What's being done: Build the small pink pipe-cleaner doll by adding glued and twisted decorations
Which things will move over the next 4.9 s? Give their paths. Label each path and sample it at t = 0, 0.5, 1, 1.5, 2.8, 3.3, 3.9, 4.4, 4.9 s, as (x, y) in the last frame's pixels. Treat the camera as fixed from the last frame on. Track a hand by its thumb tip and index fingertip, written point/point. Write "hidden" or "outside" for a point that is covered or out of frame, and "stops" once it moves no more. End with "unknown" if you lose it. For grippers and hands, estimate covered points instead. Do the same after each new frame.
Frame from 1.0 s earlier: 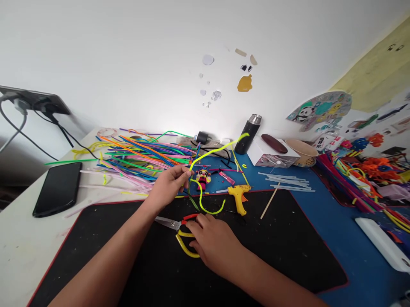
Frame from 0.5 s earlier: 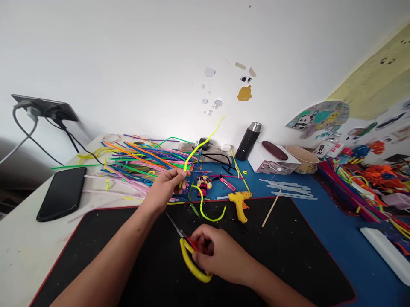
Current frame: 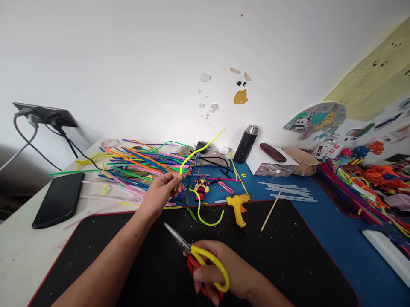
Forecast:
red and yellow handled scissors: (194, 255) (215, 232) (210, 232) (210, 228) (215, 219) (213, 220) (213, 220) (217, 219) (220, 222)
neon yellow pipe cleaner: (200, 149) (204, 153) (218, 165) (220, 186) (216, 190) (212, 194) (205, 188) (206, 190) (191, 188)
left hand: (185, 175)/(182, 183) (186, 177)/(182, 186) (190, 183)/(190, 188) (193, 189)/(194, 190) (204, 204)/(203, 189) (199, 193)/(202, 196) (193, 187)/(195, 193) (196, 189)/(196, 195) (192, 187)/(191, 193)
right hand: (191, 279)/(186, 259) (222, 223)/(204, 231) (214, 223)/(197, 229) (204, 221)/(198, 225) (207, 210)/(206, 219) (205, 215)/(204, 220) (215, 215)/(203, 215) (212, 211)/(209, 223) (213, 212)/(210, 225)

